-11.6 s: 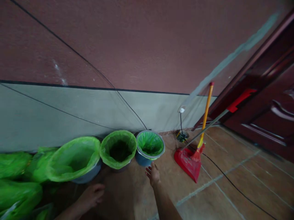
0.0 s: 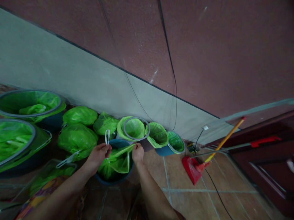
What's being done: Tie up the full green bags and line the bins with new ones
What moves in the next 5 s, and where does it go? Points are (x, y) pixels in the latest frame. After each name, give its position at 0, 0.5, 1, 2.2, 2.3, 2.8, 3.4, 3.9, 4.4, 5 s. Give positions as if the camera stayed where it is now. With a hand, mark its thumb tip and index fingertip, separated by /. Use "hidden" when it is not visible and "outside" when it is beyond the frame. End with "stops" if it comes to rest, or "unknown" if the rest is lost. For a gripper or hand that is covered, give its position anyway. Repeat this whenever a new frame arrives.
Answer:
left hand: (112, 146)/(112, 150) (111, 147)/(111, 150) (119, 144)/(117, 147) (129, 145)/(126, 150) (129, 148)/(128, 152) (129, 148)/(129, 152) (128, 141)/(128, 145) (133, 141)/(130, 144) (129, 154)/(129, 156) (132, 144)/(129, 150)

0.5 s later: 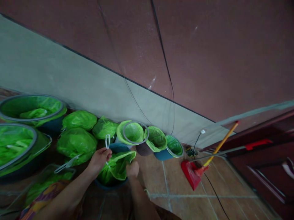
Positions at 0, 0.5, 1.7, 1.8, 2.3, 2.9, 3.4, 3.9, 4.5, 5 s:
full green drawstring bag: (114, 169) (114, 170) (118, 164) (118, 165) stops
left hand: (112, 150)/(112, 153) (119, 146)/(118, 150) (129, 148)/(126, 153) (129, 151)/(128, 155) (129, 151)/(128, 155) (128, 145)/(128, 148) (132, 144)/(130, 148) (129, 157)/(129, 159) (132, 147)/(129, 153) (129, 152)/(131, 153)

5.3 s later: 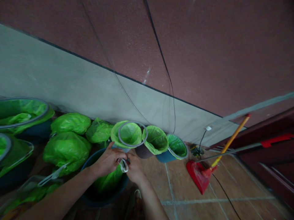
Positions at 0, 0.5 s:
left hand: (120, 159)/(126, 163) (121, 149)/(126, 148)
right hand: (123, 162)/(119, 160) (120, 157)/(118, 161)

